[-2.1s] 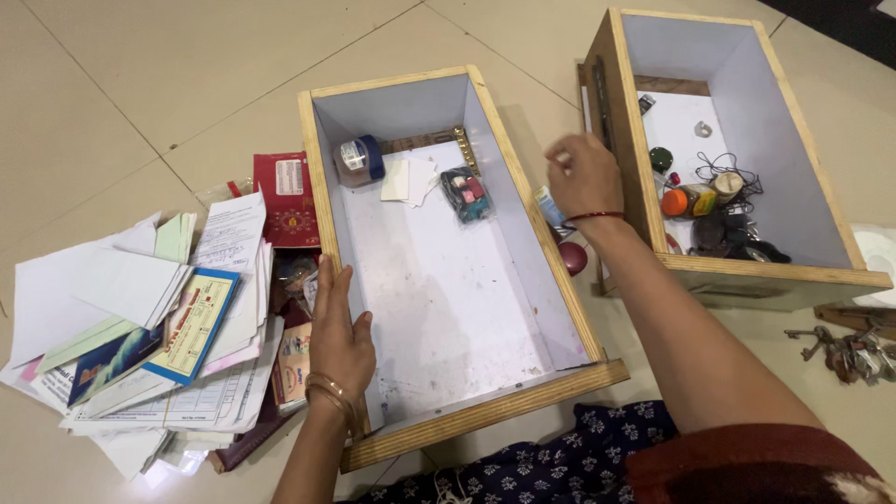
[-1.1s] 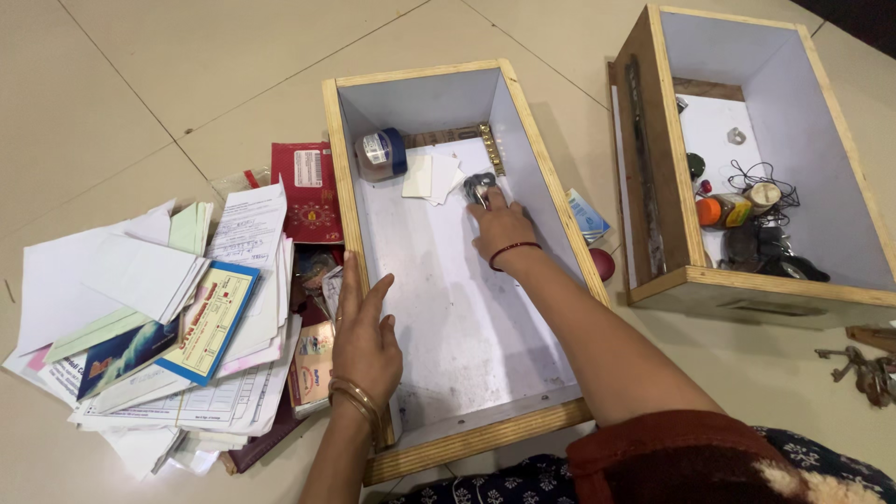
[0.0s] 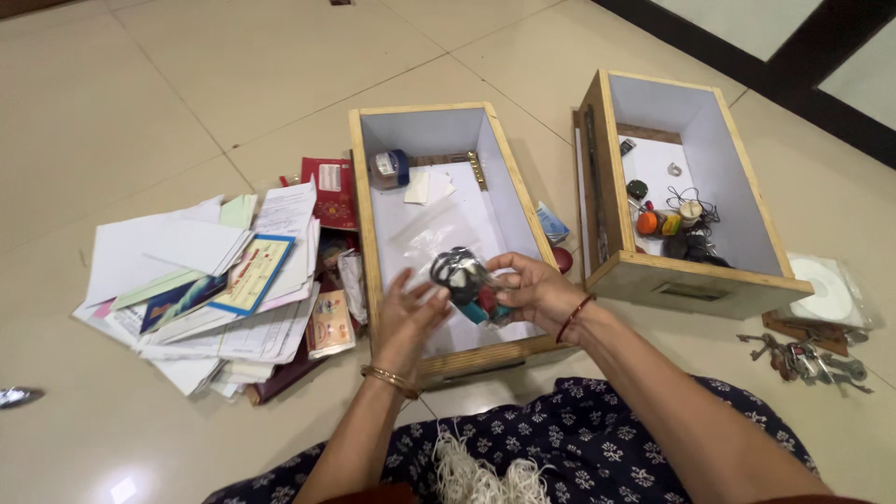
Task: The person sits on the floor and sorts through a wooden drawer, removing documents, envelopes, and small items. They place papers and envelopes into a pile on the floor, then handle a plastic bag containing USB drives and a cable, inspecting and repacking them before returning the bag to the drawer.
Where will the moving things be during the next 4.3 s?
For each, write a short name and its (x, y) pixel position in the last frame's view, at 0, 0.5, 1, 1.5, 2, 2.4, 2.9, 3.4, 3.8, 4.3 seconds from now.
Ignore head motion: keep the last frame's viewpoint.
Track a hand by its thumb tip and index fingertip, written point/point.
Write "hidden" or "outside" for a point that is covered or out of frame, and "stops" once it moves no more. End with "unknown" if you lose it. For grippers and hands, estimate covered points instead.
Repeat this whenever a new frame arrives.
clear plastic zip bag: (448, 263) (439, 305) (460, 283) (445, 299) (435, 296) (436, 295) (438, 296) (443, 297) (441, 296) (453, 294)
black cord: (456, 272) (438, 305) (453, 296) hidden hidden hidden hidden hidden hidden (452, 300)
bunch of colourful USB drives: (484, 307) (445, 351) (435, 342) hidden hidden hidden hidden hidden hidden hidden
left hand: (452, 293)/(412, 266) (431, 306)/(439, 303) (432, 284)/(420, 265) (445, 291)/(446, 297) (436, 295)/(443, 297) (440, 293)/(445, 299) (439, 300)/(439, 306) (444, 295)/(445, 313) (447, 296)/(439, 314) (447, 302)/(446, 318)
right hand: (497, 297)/(484, 275) (482, 290)/(477, 254) (496, 257)/(492, 268) (450, 307)/(453, 310) (440, 311)/(447, 298) (447, 299)/(446, 298) (453, 295)/(458, 294) (453, 293)/(456, 300) (457, 293)/(462, 299) (471, 285)/(472, 281)

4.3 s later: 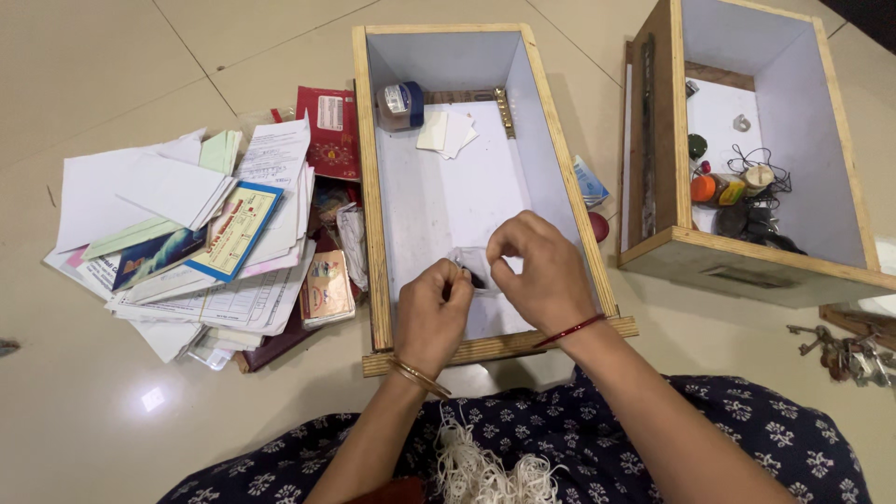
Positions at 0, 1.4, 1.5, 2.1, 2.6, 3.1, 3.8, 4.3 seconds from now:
clear plastic zip bag: (473, 269) (469, 241) (459, 247) (473, 253) (503, 216) (368, 230) (338, 244) (334, 246)
black cord: (472, 277) (468, 235) (455, 247) (459, 270) (462, 290) (462, 290) (457, 298) (482, 286)
bunch of colourful USB drives: hidden (428, 253) (420, 253) (433, 257) (444, 259) (450, 262) (424, 276) (478, 262)
left hand: (465, 277)/(463, 295) (448, 263)/(422, 227) (442, 267)/(418, 229) (474, 274)/(450, 218) (462, 267)/(440, 221) (393, 239)/(385, 214) (352, 247)/(343, 231) (353, 246)/(346, 230)
right hand: (496, 261)/(497, 256) (529, 218)/(530, 213) (502, 248)/(526, 210) (469, 272)/(475, 229) (500, 213)/(509, 192) (480, 239)/(488, 198) (464, 306)/(436, 284) (509, 247)/(499, 242)

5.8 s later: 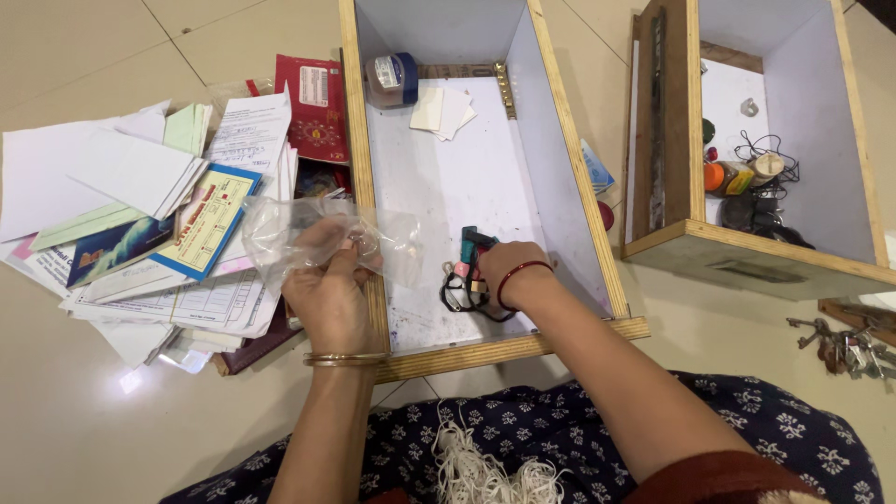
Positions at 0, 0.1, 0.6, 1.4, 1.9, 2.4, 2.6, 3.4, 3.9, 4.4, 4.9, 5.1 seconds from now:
clear plastic zip bag: (333, 241) (335, 240) (337, 234) (474, 238) (500, 211) (487, 184) (480, 183) (475, 202) (513, 219) (494, 212) (439, 245) (423, 227)
black cord: (473, 294) (476, 297) (504, 262) (444, 302) stops
left hand: (351, 240)/(343, 221) (351, 240)/(343, 222) (356, 240)/(347, 221) (401, 231)/(411, 222) (418, 240)/(419, 230) (402, 240)/(402, 232) (427, 248)/(424, 244) (446, 262)/(444, 247) (448, 265)/(448, 247) (408, 242)/(398, 231) (440, 239)/(440, 233) (437, 244)/(438, 245)
right hand: (496, 301)/(500, 285) (495, 297)/(499, 288) (512, 250)/(516, 254) (535, 267)/(551, 207) (583, 205)/(587, 194) (543, 210)/(544, 195) (462, 263)/(460, 254) (485, 241)/(481, 225) (573, 178)/(566, 180) (577, 180)/(570, 188) (464, 263)/(453, 234) (461, 261)/(452, 240)

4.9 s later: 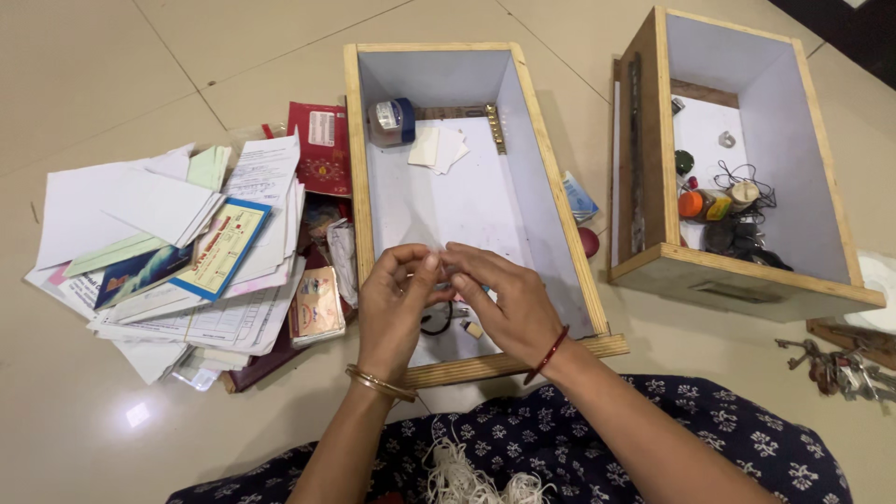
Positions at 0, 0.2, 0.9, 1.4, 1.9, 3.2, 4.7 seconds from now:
clear plastic zip bag: (431, 263) (416, 247) (424, 265) (428, 268) (421, 268) (418, 228) (400, 249)
black cord: (435, 319) (435, 319) (435, 319) (435, 319) (435, 319) (435, 319) (522, 263)
left hand: (432, 258)/(433, 253) (430, 263)/(431, 264) (436, 268)/(449, 271) (441, 272)/(452, 273) (445, 277)/(455, 284) (420, 277)/(435, 264) (384, 266)/(388, 223)
right hand: (454, 279)/(444, 253) (451, 277)/(443, 259) (438, 297)/(444, 256) (443, 288)/(443, 255) (456, 274)/(448, 266) (455, 279)/(442, 258) (545, 238)/(528, 235)

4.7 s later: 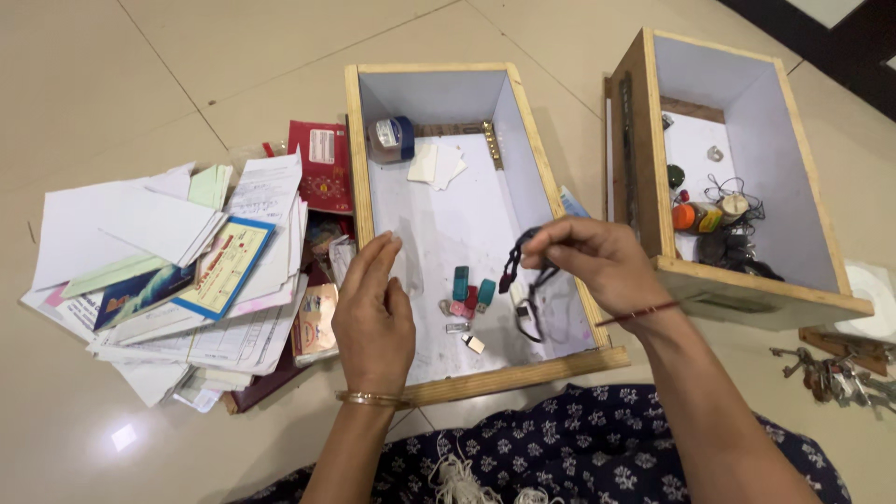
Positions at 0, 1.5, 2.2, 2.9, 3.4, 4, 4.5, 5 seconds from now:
clear plastic zip bag: (406, 266) (424, 280) (425, 277) (438, 271) (439, 276) (423, 260) (424, 270) (428, 270)
black cord: (528, 280) (503, 243) (481, 268) (473, 302) (500, 281) (476, 283) (449, 288) (438, 301)
left hand: (390, 284)/(394, 241) (430, 284)/(431, 270) (427, 288)/(427, 268) (453, 295)/(435, 262) (436, 294)/(432, 264) (443, 295)/(425, 254) (430, 294)/(425, 258) (438, 297)/(432, 261)
right hand: (548, 254)/(532, 252) (550, 255)/(527, 229) (511, 280)/(504, 222) (478, 291)/(482, 299) (502, 254)/(484, 254) (475, 259)/(463, 257) (456, 272)/(449, 252) (448, 279)/(441, 266)

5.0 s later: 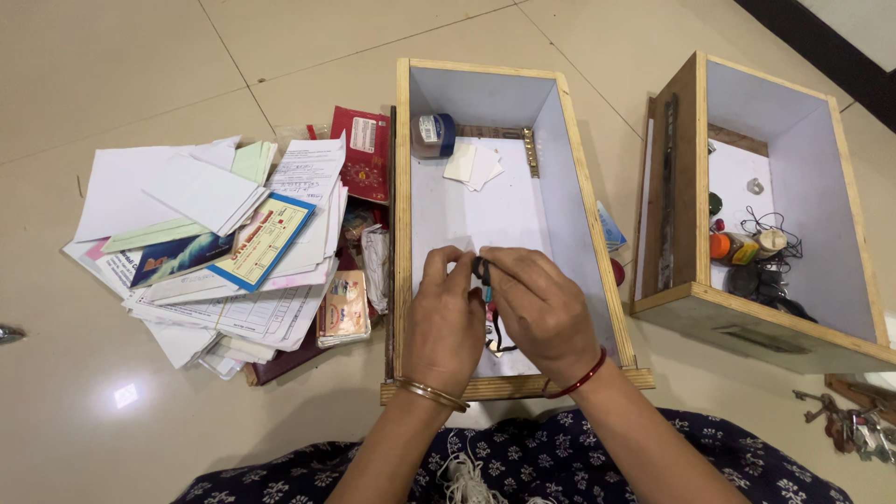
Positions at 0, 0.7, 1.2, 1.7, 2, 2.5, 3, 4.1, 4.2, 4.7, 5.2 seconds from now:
clear plastic zip bag: (466, 266) (483, 261) (500, 261) (514, 307) (496, 297) (508, 294) (500, 318) (496, 305) (493, 296) (473, 284) (468, 280)
black cord: (490, 297) (499, 321) (513, 282) (531, 303) (538, 312) (516, 285) (531, 316) (523, 311) (513, 301) (489, 289) (489, 292)
left hand: (473, 294)/(472, 258) (482, 285)/(485, 240) (489, 288)/(460, 214) (513, 330)/(512, 299) (499, 316)/(498, 297) (503, 308)/(495, 292) (512, 315)/(511, 307) (502, 313)/(498, 293) (500, 307)/(486, 277) (472, 277)/(470, 256) (463, 276)/(455, 248)
right hand: (491, 277)/(488, 263) (498, 283)/(484, 267) (521, 266)/(508, 260) (525, 315)/(510, 299) (545, 319)/(514, 279) (538, 283)/(527, 274) (527, 323)/(492, 299) (512, 297)/(506, 279) (511, 289)/(504, 277) (486, 284)/(480, 256) (484, 286)/(478, 250)

